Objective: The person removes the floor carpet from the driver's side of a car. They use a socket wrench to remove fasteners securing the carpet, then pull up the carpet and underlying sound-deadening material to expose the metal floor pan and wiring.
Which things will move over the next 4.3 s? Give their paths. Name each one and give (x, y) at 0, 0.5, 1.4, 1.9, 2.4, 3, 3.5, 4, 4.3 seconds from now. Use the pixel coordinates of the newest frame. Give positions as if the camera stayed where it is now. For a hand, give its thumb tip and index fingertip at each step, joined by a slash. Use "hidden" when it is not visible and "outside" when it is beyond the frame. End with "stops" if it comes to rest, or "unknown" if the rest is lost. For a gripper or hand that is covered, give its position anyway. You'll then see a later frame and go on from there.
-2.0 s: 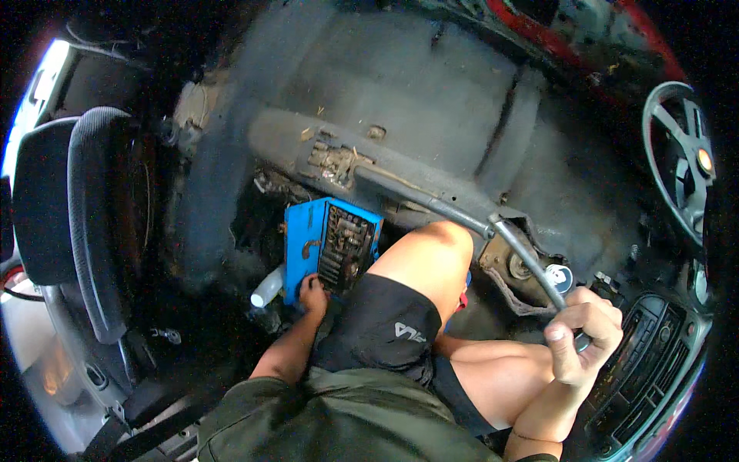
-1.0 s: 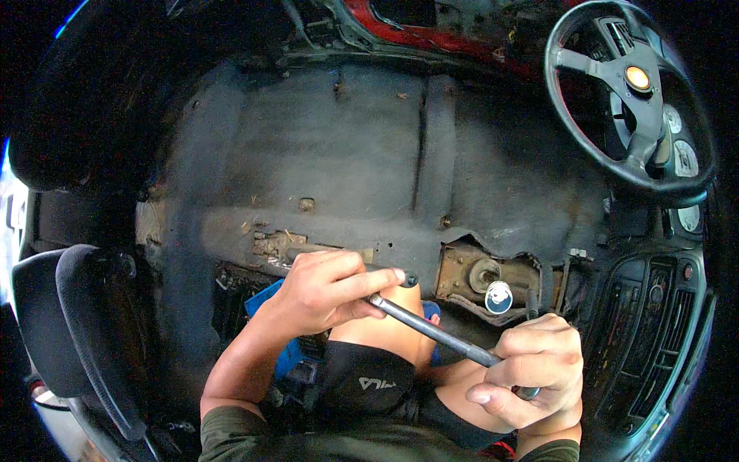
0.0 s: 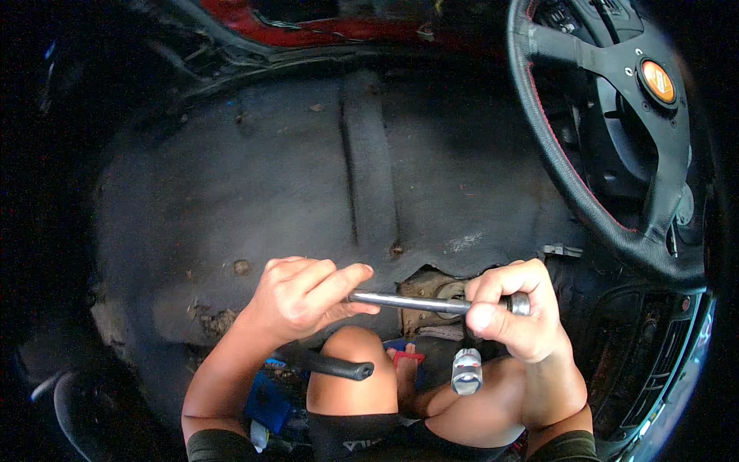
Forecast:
ratchet wrench: (520, 305) (488, 169) (535, 121) (541, 119) (535, 120) (530, 109) (533, 140) (547, 140) (571, 126)
steel socket extension bar: (416, 303) (467, 140) hidden hidden hidden hidden hidden hidden hidden
small metal socket: (352, 296) (459, 129) hidden hidden hidden hidden hidden hidden hidden
left hand: (370, 307)/(362, 275) (290, 141)/(258, 134) (292, 154)/(259, 147) (292, 151)/(256, 145) unknown
right hand: (466, 321)/(479, 331) (476, 161)/(480, 157) (528, 115)/(536, 117) (536, 110)/(542, 112) (556, 108)/(558, 109) (553, 101)/(556, 102) (553, 112)/(561, 117) (549, 126)/(562, 125) (558, 126)/(570, 122)

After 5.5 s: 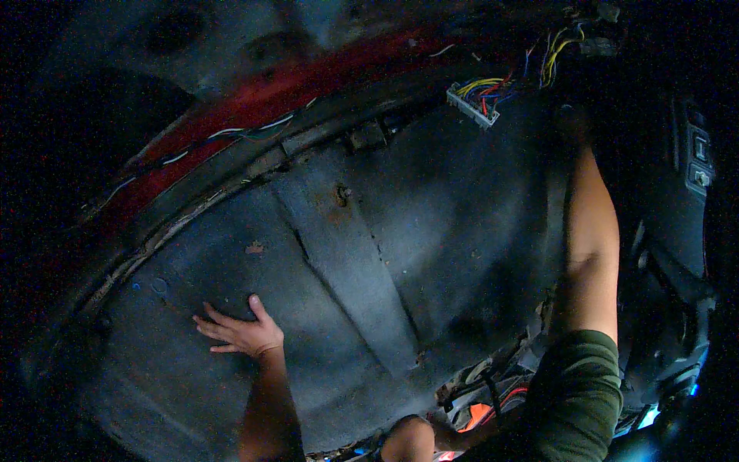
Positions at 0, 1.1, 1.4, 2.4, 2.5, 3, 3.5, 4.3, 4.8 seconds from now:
ratchet wrench: (566, 111) (542, 110) (542, 111) (529, 140) (550, 116) (577, 141) hidden hidden (559, 119)
right hand: (556, 106)/(566, 97) (535, 105)/(545, 98) (542, 111)/(553, 99) (540, 111)/(546, 106) (545, 116)/(552, 112) (543, 112)/(550, 108) (554, 120)/(560, 117) stops

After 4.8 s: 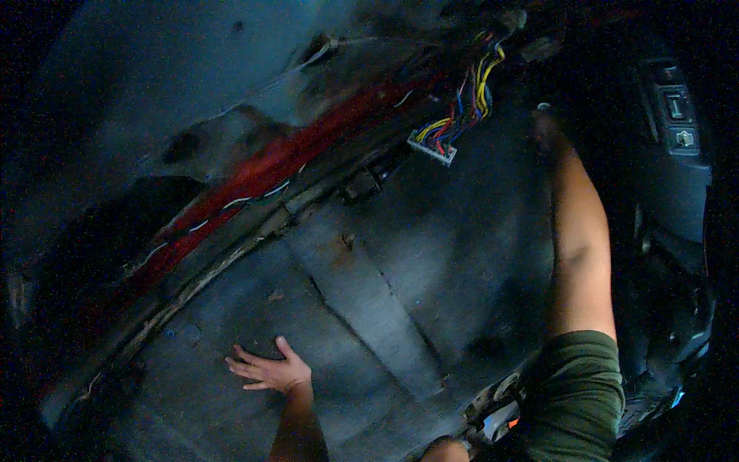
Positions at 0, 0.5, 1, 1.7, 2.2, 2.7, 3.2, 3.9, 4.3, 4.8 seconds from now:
ratchet wrench: (544, 110) (541, 124) (585, 136) (525, 134) (524, 148) (524, 128) (523, 108) (535, 125) (545, 149) (466, 158)
right hand: (536, 111)/(541, 105) (542, 113)/(546, 106) (545, 116)/(549, 109) (536, 116)/(539, 108) (542, 119)/(544, 111) (537, 120)/(539, 110) (521, 114)/(523, 107) (531, 117)/(532, 110) (545, 125)/(546, 116) (463, 172)/(469, 155)

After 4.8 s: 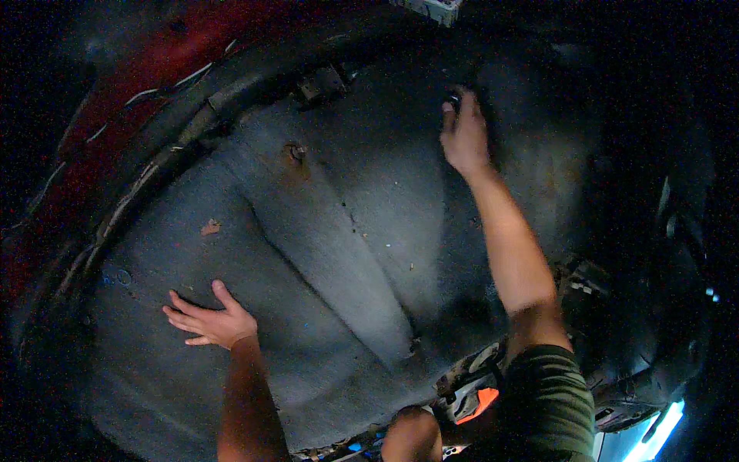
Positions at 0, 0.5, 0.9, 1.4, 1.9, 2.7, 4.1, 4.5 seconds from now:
ratchet wrench: (453, 102) (451, 114) (483, 120) (543, 193) (402, 152) (483, 218) stops
left hand: (216, 280)/(171, 295) (215, 279)/(170, 293) (214, 274)/(169, 290) (221, 271)/(173, 283) (222, 272)/(172, 284) (223, 285)/(174, 295) (237, 275)/(178, 286) (238, 282)/(180, 291)
right hand: (448, 107)/(457, 90) (443, 114)/(454, 96) (481, 123)/(486, 103) (555, 217)/(551, 194) (408, 163)/(404, 126) (578, 96)/(588, 93) (597, 104)/(597, 93) (613, 124)/(612, 112)

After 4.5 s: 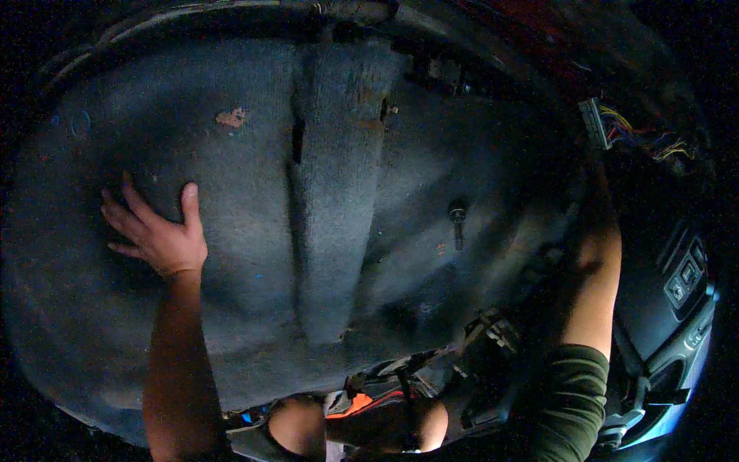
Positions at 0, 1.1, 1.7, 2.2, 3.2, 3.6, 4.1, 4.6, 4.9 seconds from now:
left hand: (191, 184)/(122, 177) (171, 176)/(98, 169) (171, 173)/(98, 166) (156, 186)/(86, 186) stops
right hand: (593, 189)/(597, 180) (589, 143)/(595, 140) (597, 164)/(606, 164) (584, 154)/(595, 158) (582, 138)/(587, 134) (585, 135)/(589, 130) (585, 135)/(590, 130) (584, 133)/(589, 128) (586, 138)/(591, 133)

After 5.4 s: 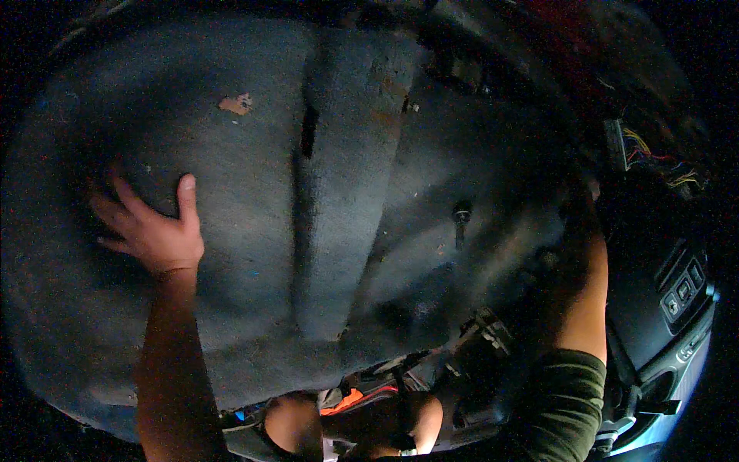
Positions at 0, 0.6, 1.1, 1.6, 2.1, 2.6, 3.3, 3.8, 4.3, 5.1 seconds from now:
steel socket extension bar: hidden (520, 158) (477, 188) (369, 259) hidden hidden hidden (371, 236) (383, 228) (405, 214)
left hand: (190, 176)/(113, 166) (209, 187)/(138, 181) (203, 183)/(134, 180) unknown
right hand: (553, 185)/(561, 179) (512, 172)/(526, 172) (422, 191)/(424, 182) (385, 285)/(386, 265) (371, 269)/(364, 250) (367, 267)/(359, 247) (379, 252)/(378, 227) (389, 249)/(381, 232) (372, 248)/(364, 236) (367, 261)/(360, 245)

